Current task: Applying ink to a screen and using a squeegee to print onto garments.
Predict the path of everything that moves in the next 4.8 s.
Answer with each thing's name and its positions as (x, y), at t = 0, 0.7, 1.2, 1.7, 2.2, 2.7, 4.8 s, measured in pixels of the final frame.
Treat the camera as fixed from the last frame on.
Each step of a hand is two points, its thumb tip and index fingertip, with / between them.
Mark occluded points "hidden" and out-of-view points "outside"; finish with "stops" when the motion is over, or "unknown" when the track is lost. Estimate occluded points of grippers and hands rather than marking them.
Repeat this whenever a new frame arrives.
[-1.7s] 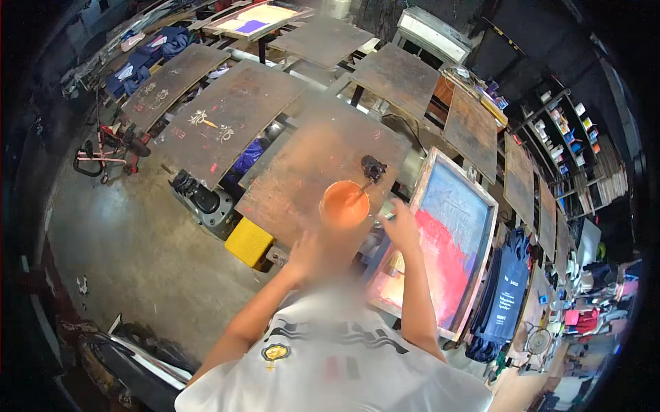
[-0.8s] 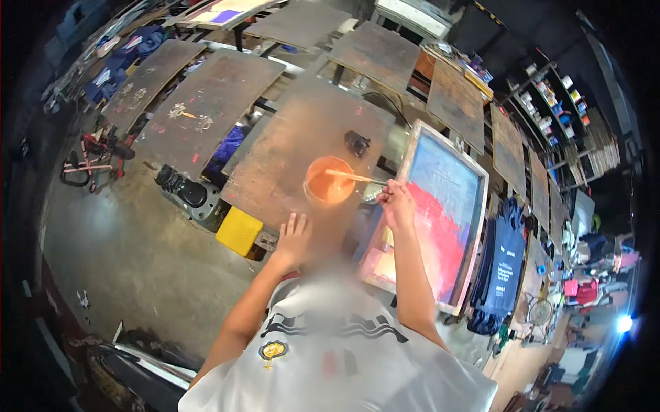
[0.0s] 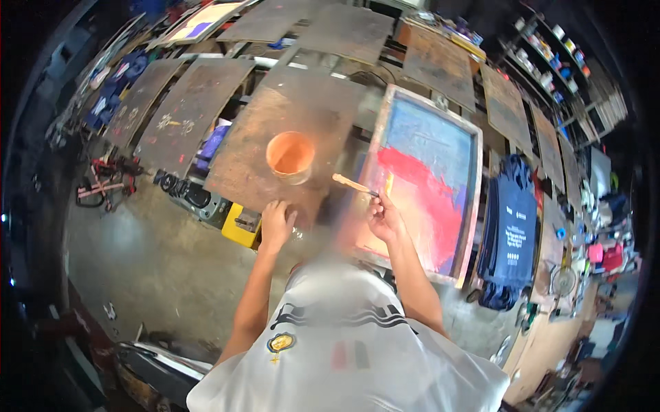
ink-covered spatula: (357, 186) (407, 231) (407, 227) (409, 224) (407, 227) (432, 211) (305, 135)
wooden-handled squeegee: (379, 186) (379, 186) (379, 186) (379, 186) (379, 186) (379, 186) (415, 192)
left hand: (297, 217)/(291, 202) (351, 207)/(342, 197) (351, 207)/(344, 203) (347, 206)/(342, 203) (330, 214)/(330, 213) (317, 214)/(319, 213) (349, 233)/(348, 225)
right hand: (383, 189)/(378, 195) (436, 232)/(431, 234) (434, 230)/(429, 232) (442, 229)/(438, 230) (438, 229)/(433, 231) (462, 220)/(456, 222) (418, 203)/(426, 192)

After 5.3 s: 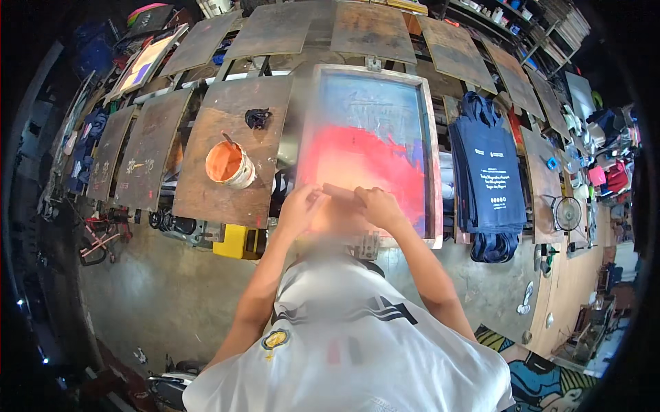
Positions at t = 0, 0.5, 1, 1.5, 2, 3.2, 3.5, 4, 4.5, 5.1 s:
wooden-handled squeegee: (344, 197) (336, 192) (339, 191) (336, 191) (337, 193) (338, 213) (336, 192) (341, 220) (340, 212) (339, 186)
left hand: (321, 198)/(319, 189) (304, 197)/(302, 188) (313, 185)/(312, 177) (331, 194)/(331, 174) (326, 205)/(324, 190) (327, 219)/(319, 205) (321, 197)/(316, 186) (322, 231)/(315, 217) (327, 212)/(320, 202) (323, 184)/(322, 176)
right hand: (365, 206)/(361, 198) (358, 201)/(355, 192) (369, 199)/(362, 192) (356, 198)/(351, 192) (355, 203)/(355, 195) (356, 217)/(355, 213) (355, 196)/(355, 193) (353, 225)/(352, 216) (361, 207)/(359, 205) (357, 195)/(358, 189)

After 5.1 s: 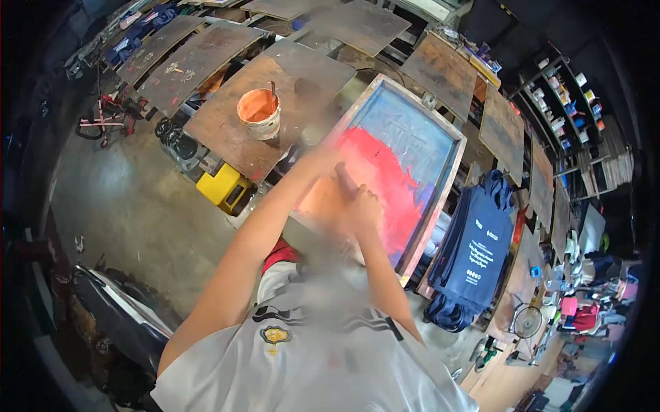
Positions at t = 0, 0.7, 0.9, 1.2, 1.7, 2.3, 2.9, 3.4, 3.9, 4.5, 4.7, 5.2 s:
wooden-handled squeegee: (345, 183) (347, 179) (342, 182) (342, 197) (341, 180) (343, 166) (332, 215) (344, 183) (356, 197) (369, 182) (350, 178) (384, 191)
left hand: (332, 176)/(335, 168) (338, 176)/(340, 165) (331, 182)/(332, 172) (328, 204)/(324, 194) (327, 172)/(329, 167) (328, 172)/(327, 160) (312, 215)/(315, 202) (328, 180)/(336, 168) (345, 185)/(360, 178) (356, 181)/(375, 171) (340, 180)/(353, 165) (373, 184)/(394, 175)
right hand: (357, 201)/(360, 196) (359, 197)/(362, 191) (357, 196)/(357, 190) (356, 198)/(357, 191) (355, 182)/(356, 182) (357, 175)/(361, 168) (349, 219)/(351, 216) (359, 194)/(361, 192) (351, 212)/(358, 213) (371, 197)/(381, 196) (357, 188)/(371, 184) (372, 204)/(388, 206)

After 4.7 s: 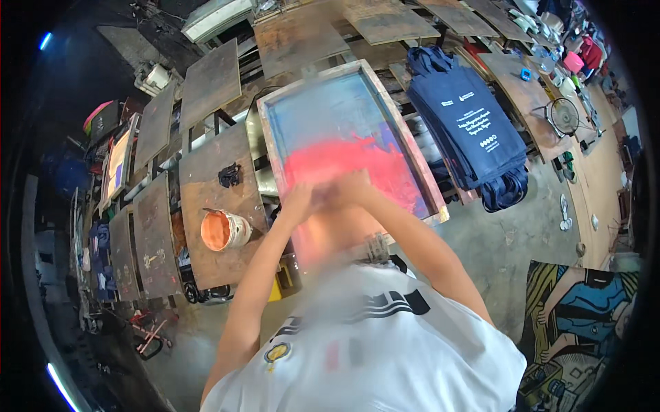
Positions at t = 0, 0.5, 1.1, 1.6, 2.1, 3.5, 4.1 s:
wooden-handled squeegee: (325, 195) (355, 175) (307, 191) (321, 185) (359, 175) (329, 229) (316, 203)
left hand: (321, 205)/(315, 185) (343, 179)/(346, 156) (313, 199)/(298, 179) (319, 194)/(309, 171) (349, 181)/(354, 158) (324, 243)/(311, 230) (307, 216)/(299, 201)
right hand: (337, 196)/(343, 180) (359, 193)/(370, 180) (325, 189)/(326, 174) (334, 199)/(338, 178) (364, 188)/(377, 173) (347, 229)/(349, 220) (335, 207)/(335, 197)

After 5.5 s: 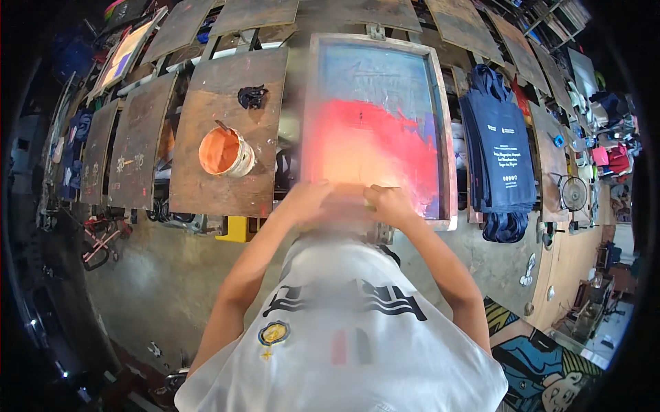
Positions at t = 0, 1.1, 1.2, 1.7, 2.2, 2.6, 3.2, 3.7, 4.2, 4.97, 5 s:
wooden-handled squeegee: (346, 200) (339, 194) (344, 186) (340, 203) (345, 168) (356, 192) (354, 198) (339, 191) (375, 199) (393, 176) (399, 175)
left hand: (332, 207)/(327, 190) (331, 203)/(324, 186) (335, 193)/(329, 175) (327, 209)/(321, 199) (336, 173)/(331, 155) (344, 206)/(339, 188) (345, 205)/(337, 189) (333, 201)/(323, 191) (369, 207)/(362, 192) (375, 174)/(381, 157) (382, 173)/(390, 157)
right hand: (363, 211)/(369, 195) (360, 208)/(364, 195) (360, 202)/(368, 191) (358, 206)/(366, 194) (361, 185)/(370, 172) (373, 203)/(377, 188) (376, 206)/(373, 187) (360, 188)/(358, 177) (397, 204)/(394, 188) (394, 195)/(402, 183) (400, 196)/(409, 185)

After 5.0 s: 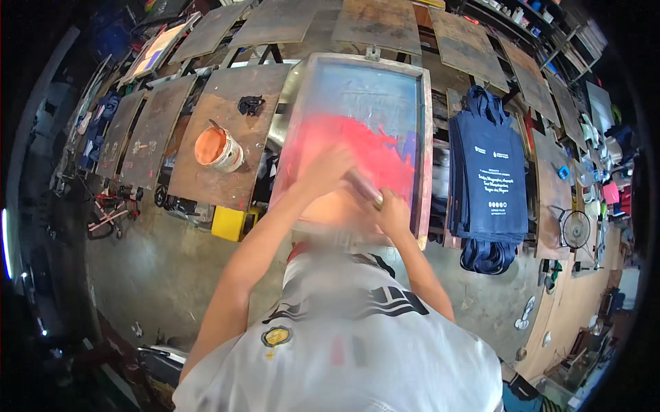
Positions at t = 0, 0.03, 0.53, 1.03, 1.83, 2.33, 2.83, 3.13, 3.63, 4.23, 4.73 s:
wooden-handled squeegee: (362, 187) (369, 188) (374, 187) (346, 170) (364, 183) (368, 181) (349, 177) (332, 168) (329, 179) (290, 201) (298, 195)
left hand: (343, 184)/(349, 167) (351, 184)/(359, 169) (360, 180)/(374, 168) (335, 164)/(342, 149) (354, 175)/(370, 164) (355, 173)/(369, 163) (344, 165)/(357, 157) (317, 167)/(326, 149) (305, 174)/(315, 155) (281, 198)/(290, 187) (294, 112)/(314, 148)
right hand: (363, 207)/(373, 197) (368, 209)/(379, 199) (369, 207)/(385, 202) (353, 189)/(365, 184) (357, 201)/(376, 198) (357, 198)/(378, 195) (341, 191)/(361, 192) (357, 176)/(370, 163) (365, 167)/(363, 155) (279, 208)/(280, 194) (276, 133)/(276, 152)

